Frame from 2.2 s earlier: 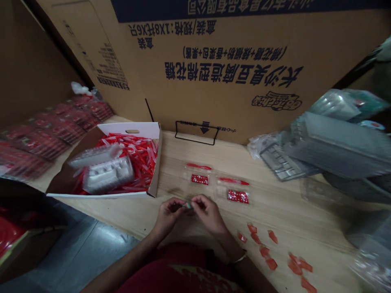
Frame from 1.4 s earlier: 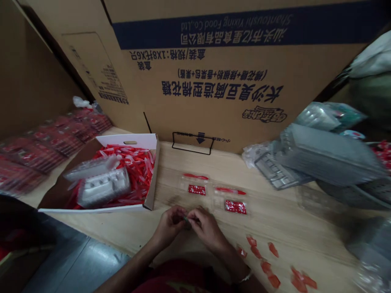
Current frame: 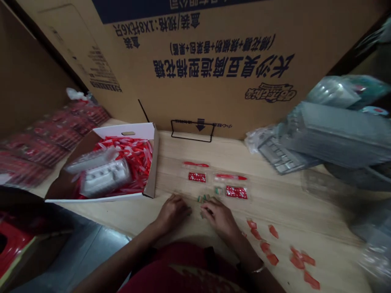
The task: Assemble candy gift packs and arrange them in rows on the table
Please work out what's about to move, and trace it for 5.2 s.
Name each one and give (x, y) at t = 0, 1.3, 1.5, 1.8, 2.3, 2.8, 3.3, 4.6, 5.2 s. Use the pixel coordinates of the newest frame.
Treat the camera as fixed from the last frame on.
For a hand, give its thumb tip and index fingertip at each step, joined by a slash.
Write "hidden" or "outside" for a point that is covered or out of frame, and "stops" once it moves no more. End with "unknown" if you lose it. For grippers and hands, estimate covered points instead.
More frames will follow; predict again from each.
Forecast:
small green sachet: hidden (191, 212) (185, 209) (184, 206) (189, 207) (186, 201) (192, 201) (192, 210) (180, 176)
bunch of green sachets: (203, 199) (203, 199) (202, 207) stops
left hand: (188, 209)/(185, 212) (195, 217)/(193, 214) (190, 212)/(187, 212) (190, 208)/(187, 207) (193, 212)/(191, 210) (189, 203)/(186, 202) (193, 203)/(191, 200) (196, 215)/(194, 212) (177, 181)/(178, 171)
right hand: (204, 207)/(201, 211) (195, 213)/(193, 216) (201, 202)/(197, 203) (196, 205)/(193, 206) (200, 203)/(196, 205) (201, 197)/(198, 200) (193, 200)/(195, 206) (198, 214)/(196, 215) (184, 175)/(180, 176)

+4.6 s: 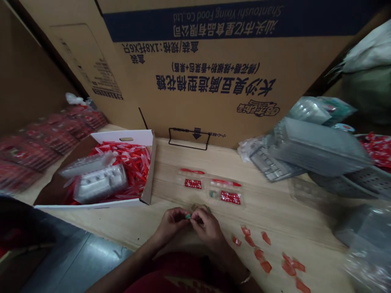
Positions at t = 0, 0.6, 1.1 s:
small green sachet: (188, 216) (177, 183) hidden
left hand: (193, 222)/(191, 218) (174, 188)/(175, 177) (180, 193)/(182, 184)
right hand: (194, 221)/(192, 222) (181, 182)/(177, 183) (203, 198)/(200, 202)

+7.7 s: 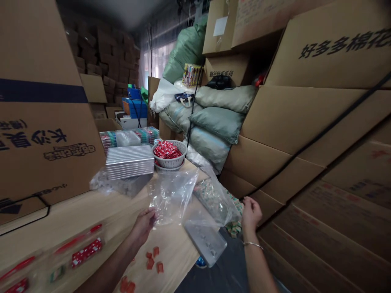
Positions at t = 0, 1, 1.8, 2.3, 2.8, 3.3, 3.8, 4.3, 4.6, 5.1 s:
small green sachet: (58, 272) (58, 272) (58, 272) (58, 272) (58, 272) (53, 259) (43, 262) stops
clear tray with red fork and packet: (78, 248) (78, 248) (78, 248) (78, 248) (78, 248) (72, 239) (68, 241) stops
clear plastic bag: (173, 198) (190, 213) (189, 209) stops
stack of clear plastic trays: hidden (159, 189) (159, 189) (159, 189) (157, 190) (153, 196) outside outside outside outside
left hand: (159, 211)/(156, 210) outside outside outside/(93, 288) (93, 287)/(97, 268) (82, 264)/(87, 255) outside outside outside outside
right hand: (246, 198)/(242, 196) (179, 254)/(181, 250) (95, 292)/outside (145, 214)/(144, 206) (144, 202)/(150, 192) (151, 205)/(148, 201) outside outside outside outside

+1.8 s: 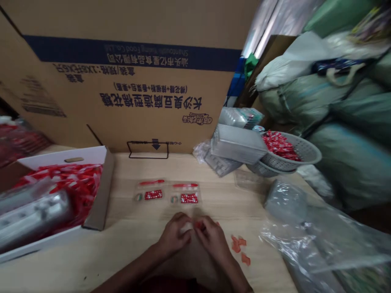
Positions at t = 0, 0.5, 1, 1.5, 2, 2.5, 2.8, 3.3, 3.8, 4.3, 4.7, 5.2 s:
small green sachet: (175, 199) (175, 199) (175, 199) (172, 185) stops
clear tray with red fork and packet: (185, 194) (185, 194) (185, 194) (183, 180) stops
stack of clear plastic trays: (247, 178) (247, 178) (246, 179) (243, 182) (163, 225) (169, 236) (169, 231) (170, 229) (162, 230) (167, 236) (169, 234) (171, 233)
left hand: (188, 231)/(192, 224) (191, 222)/(192, 221) (190, 219)/(194, 209) (188, 201)/(189, 196) (156, 211)/(155, 206) (161, 258)/(163, 240) (158, 246)/(161, 235) (158, 240)/(163, 234) (160, 252)/(168, 228) (162, 263)/(162, 242) (163, 261)/(164, 238) (162, 255)/(164, 236)
right hand: (198, 227)/(195, 226) (236, 196)/(234, 187) (234, 183)/(240, 177) (245, 192)/(239, 185) (186, 231)/(181, 222) (179, 243)/(175, 242) (174, 247)/(176, 237) (173, 249)/(178, 234) (161, 255)/(163, 249) (225, 209)/(226, 215) (183, 244)/(184, 247) (178, 252)/(180, 244)

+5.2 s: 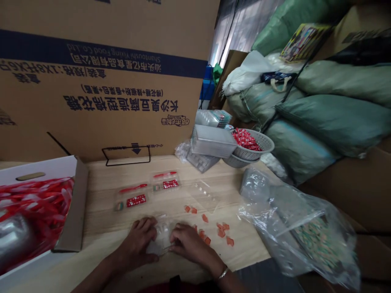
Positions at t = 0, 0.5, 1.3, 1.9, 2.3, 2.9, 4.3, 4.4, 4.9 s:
stack of clear plastic trays: (161, 236) (160, 237) (164, 244) stops
clear plastic tray: (203, 196) (203, 196) (203, 196) (210, 204) (205, 205) (203, 196) (190, 191) (190, 191) (198, 194)
clear plastic tray: hidden hidden (174, 226) (170, 206) (162, 195) (178, 193) (170, 205) stops
left hand: (154, 262)/(153, 242) (156, 261)/(155, 243) (166, 236)/(172, 222) (167, 206)/(167, 194) (160, 198)/(163, 185) (169, 194)/(175, 190) (154, 217)/(154, 205) (158, 214)/(160, 202) (153, 217)/(155, 202)
right hand: (169, 254)/(171, 245) (170, 251)/(169, 253) (186, 233)/(182, 222) (218, 215)/(213, 206) (216, 211)/(210, 208) (214, 201)/(211, 198) (198, 212)/(195, 213) (195, 209)/(191, 206) (209, 193)/(209, 195)

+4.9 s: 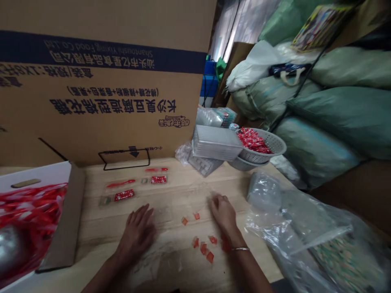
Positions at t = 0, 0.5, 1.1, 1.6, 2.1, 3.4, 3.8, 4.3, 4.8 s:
clear plastic tray: (200, 200) (215, 196) (206, 197) stops
clear plastic tray: (168, 213) (168, 213) (159, 215) hidden hidden hidden hidden hidden hidden
small orange-red sachet: (197, 216) (197, 216) (197, 216) (202, 218) (207, 220) (215, 203) (215, 203) (215, 203) hidden
small orange-red sachet: (185, 221) (185, 221) (185, 221) hidden hidden (208, 220) (208, 225) (207, 215) (210, 200)
left hand: (152, 226)/(154, 209) (144, 269)/(147, 253) (159, 227)/(164, 218) (184, 224)/(189, 225) (193, 226)/(199, 215) (209, 229)/(208, 226) (207, 224)/(203, 229) (204, 216)/(204, 221) (191, 211)/(195, 216)
right hand: (214, 199)/(214, 201) (216, 198)/(216, 200) (217, 194)/(210, 193) (201, 225)/(200, 232) (210, 224)/(210, 227) (208, 228)/(208, 227) (207, 228)/(209, 230) (208, 222)/(204, 220) (210, 204)/(207, 204)

